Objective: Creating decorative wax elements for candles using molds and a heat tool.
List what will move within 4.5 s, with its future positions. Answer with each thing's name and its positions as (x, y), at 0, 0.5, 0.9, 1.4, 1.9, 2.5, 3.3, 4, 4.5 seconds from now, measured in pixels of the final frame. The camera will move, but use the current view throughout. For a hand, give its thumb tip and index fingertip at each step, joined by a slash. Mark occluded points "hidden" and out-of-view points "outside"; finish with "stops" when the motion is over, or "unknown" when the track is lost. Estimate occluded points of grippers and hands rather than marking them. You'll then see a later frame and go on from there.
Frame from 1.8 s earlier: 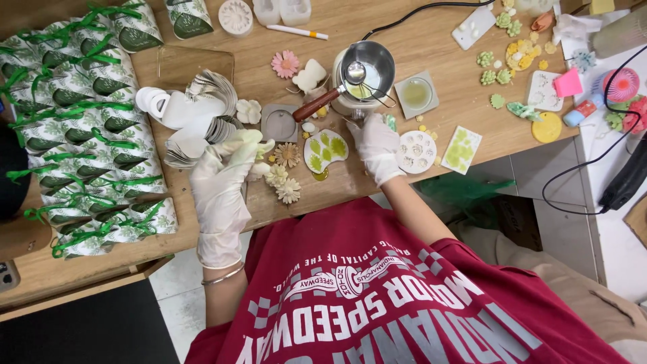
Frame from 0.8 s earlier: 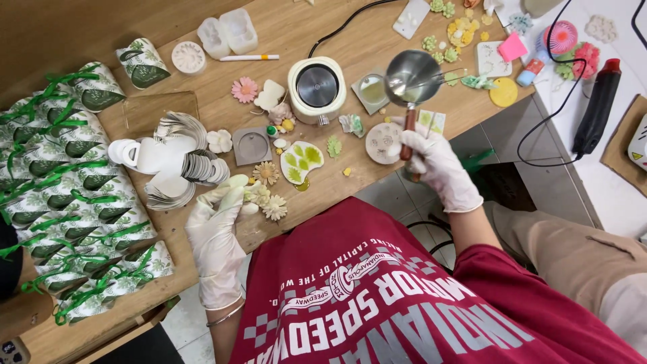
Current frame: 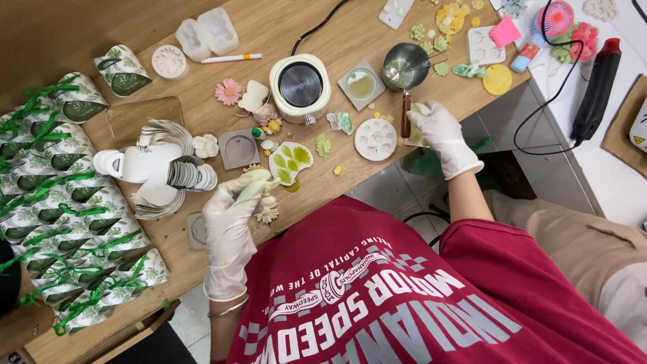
small steel pot with wooden handle: (406, 67) (406, 67) (406, 67) (406, 67) (406, 67) (406, 67) (406, 67) (406, 67) (415, 79)
pale green wax succulent: (269, 185) (367, 101) (403, 74) (415, 72) (422, 75) (427, 72) (424, 71) (388, 156) (327, 151)
small metal spoon: (392, 74) (392, 74) hidden hidden hidden hidden hidden (386, 74) (384, 166)
left hand: (255, 183)/(252, 178) (359, 104)/(362, 91) (398, 76)/(403, 62) (403, 75)/(408, 66) (411, 73)/(412, 67) (416, 68)/(418, 65) (412, 70)/(417, 64) (385, 144)/(383, 140) (315, 152)/(299, 136)
right hand: (412, 112)/(418, 104) (414, 115)/(401, 97) (427, 98)/(411, 68) (438, 92)/(423, 59) (446, 98)/(433, 64) (444, 93)/(434, 57) (437, 88)/(431, 63) (401, 106)/(415, 108) (411, 120)/(409, 125)

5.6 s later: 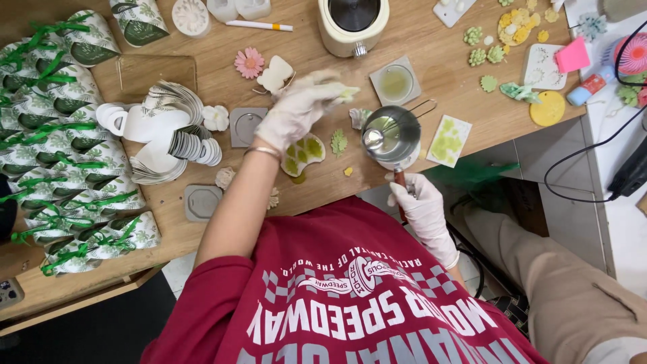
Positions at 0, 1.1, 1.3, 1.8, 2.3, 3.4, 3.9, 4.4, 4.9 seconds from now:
small steel pot with wooden handle: (391, 134) (430, 182) (425, 179) (360, 165) (335, 177) stops
pale green wax succulent: (348, 96) (374, 166) (375, 142) (347, 99) (332, 146) (347, 160) (350, 160) (354, 158) (353, 169)
small metal spoon: (374, 139) (374, 139) (374, 139) (374, 139) (374, 139) hidden hidden hidden (360, 167)
green wax leaf: (339, 142) (353, 135) (351, 112) (341, 116) (321, 122) stops
green and white mottled lump: (359, 118) (359, 118) (378, 118) (368, 103) (354, 115) stops
small yellow wax piece: (348, 171) (367, 145) (370, 124) (361, 119) (344, 111) stops
left hand: (336, 84)/(343, 75) (374, 157)/(377, 158) (373, 136)/(375, 135) (338, 98)/(341, 93) (322, 150)/(319, 134) (334, 158)/(332, 135) (341, 158)/(336, 135) (343, 158)/(340, 134) (349, 171)/(346, 136)
right hand: (394, 185)/(392, 180) (424, 208)/(423, 203) (416, 209)/(413, 203) (368, 195)/(369, 190) (384, 166)/(388, 152) (361, 173)/(345, 136) (366, 171)/(351, 146) (370, 166)/(356, 144) (378, 169)/(363, 152)

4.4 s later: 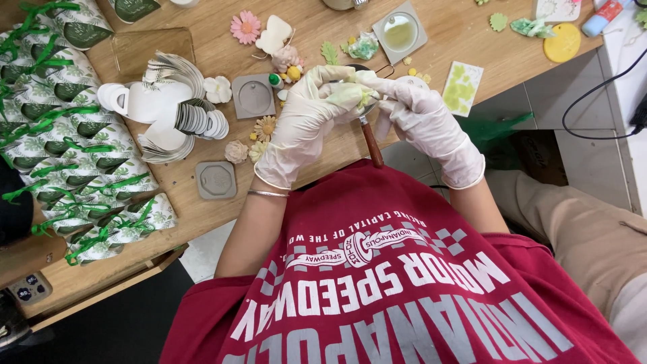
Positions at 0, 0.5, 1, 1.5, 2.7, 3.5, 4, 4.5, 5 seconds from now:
pale green wax succulent: (365, 97) (366, 106) (366, 110) (369, 111) (347, 107) (350, 108) stops
small metal spoon: hidden (371, 112) (371, 114) (374, 115) (363, 101) (344, 89) hidden hidden hidden
left hand: (353, 96)/(348, 74) (361, 107)/(355, 72) (361, 111)/(362, 77) (366, 114)/(371, 79) (343, 102)/(341, 92) (339, 104)/(343, 97) (339, 108)/(342, 92) (341, 97)/(338, 80) (342, 101)/(346, 83)
right hand: (381, 106)/(365, 83) (389, 111)/(372, 96) (386, 115)/(373, 108) (386, 115)/(373, 113) (385, 110)/(387, 117) (383, 107)/(378, 95) (363, 99)/(360, 87) (360, 105)/(349, 82) (361, 109)/(346, 90)

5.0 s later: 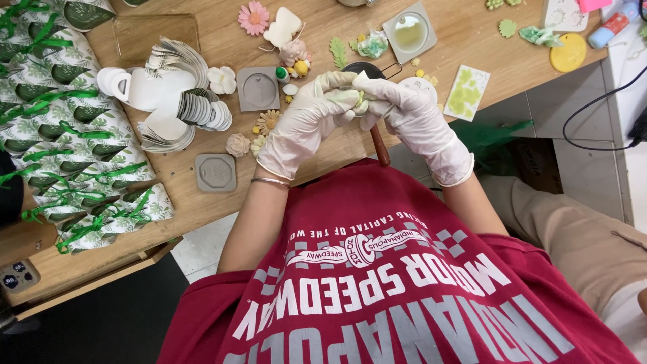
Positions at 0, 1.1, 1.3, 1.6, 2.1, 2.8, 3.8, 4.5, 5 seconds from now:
pale green wax succulent: (360, 100) (353, 87) (356, 85) (362, 91) (363, 99) stops
small metal spoon: hidden (375, 87) (374, 91) (372, 96) (369, 107) stops
left hand: (350, 97)/(354, 79) (355, 95)/(346, 65) (358, 91)/(354, 58) (358, 95)/(350, 50) (358, 100)/(358, 66) (360, 103)/(360, 71) stops
right hand: (369, 106)/(355, 86) (378, 96)/(369, 78) (377, 111)/(378, 100) (385, 89)/(370, 87) (382, 99)/(373, 98) (385, 109)/(373, 103) (385, 112)/(370, 105) (383, 108)/(369, 105) (379, 109)/(369, 107)

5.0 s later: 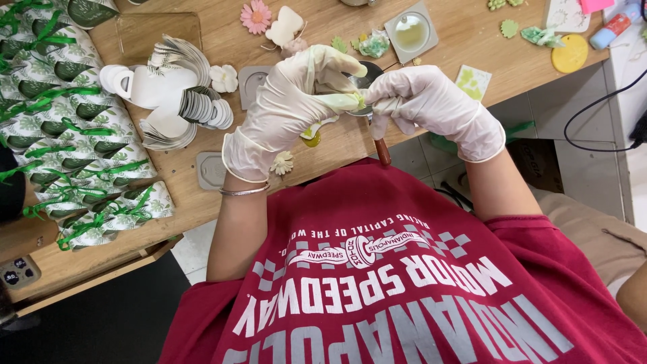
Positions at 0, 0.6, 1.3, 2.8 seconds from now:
pale green wax succulent: (360, 100) (359, 93) (356, 88) (344, 102)
small metal spoon: (365, 108) hidden hidden (355, 91)
left hand: (358, 102)/(359, 71) (356, 97)/(356, 71) (352, 93)/(352, 71) (349, 110)/(344, 93)
right hand: (379, 107)/(368, 104) (376, 99)/(368, 96) (374, 97)/(362, 91) (380, 105)/(383, 102)

